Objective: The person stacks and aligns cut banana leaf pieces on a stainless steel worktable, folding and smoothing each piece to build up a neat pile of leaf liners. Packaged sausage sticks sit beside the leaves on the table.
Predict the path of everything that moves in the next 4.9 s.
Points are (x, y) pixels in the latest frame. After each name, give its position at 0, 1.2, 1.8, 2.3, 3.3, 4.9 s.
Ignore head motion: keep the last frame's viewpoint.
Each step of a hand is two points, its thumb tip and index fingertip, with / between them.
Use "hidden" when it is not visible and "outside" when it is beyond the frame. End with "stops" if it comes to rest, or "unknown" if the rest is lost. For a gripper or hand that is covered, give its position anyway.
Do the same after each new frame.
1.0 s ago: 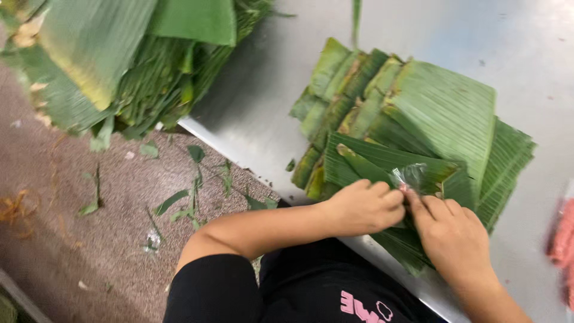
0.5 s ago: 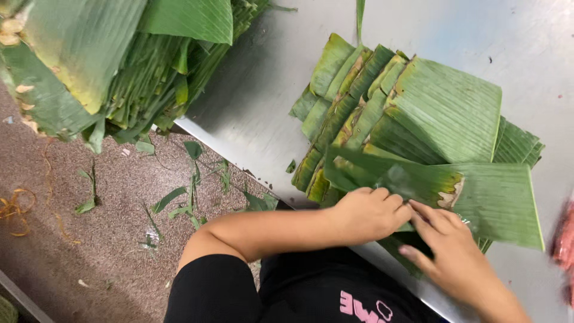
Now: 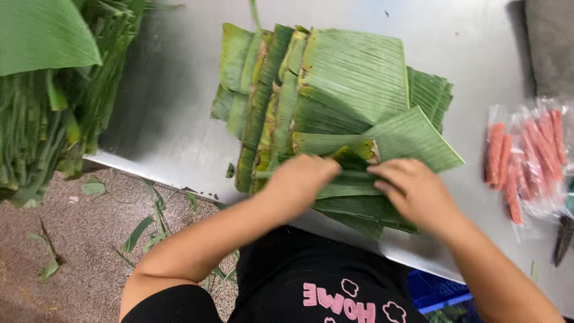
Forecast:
rolled banana leaf wrap: (354, 163) (353, 129) (398, 156) outside hidden hidden
large pale banana leaf piece: (357, 74) (357, 74) (357, 74) (357, 74) (337, 51) (392, 115)
rectangular pale banana leaf piece: hidden (367, 183) (367, 183) (367, 183) (301, 111) (316, 176)
left hand: (327, 179)/(333, 170) (319, 135)/(319, 127) (364, 179)/(363, 134) (373, 219)/(397, 180) (274, 136)/(292, 127) (316, 119)/(332, 108)
right hand: (375, 187)/(369, 170) (396, 146)/(402, 121) (431, 175)/(437, 138) outside (563, 198)/outside (522, 187)/(522, 180)

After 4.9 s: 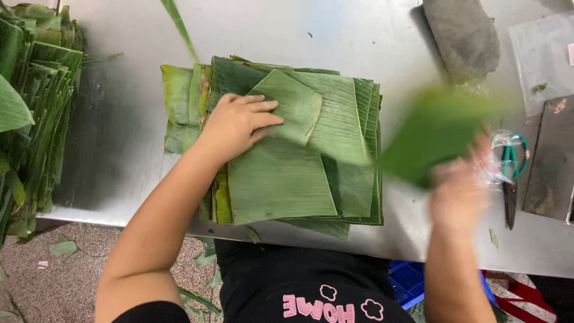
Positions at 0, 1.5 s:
green banana leaf piece: (435, 133) (328, 157)
small banana leaf piece: (287, 106) (372, 148)
left hand: (267, 131)/(279, 119) (296, 204)/(308, 192)
right hand: (457, 157)/(456, 151) (427, 150)/(438, 144)

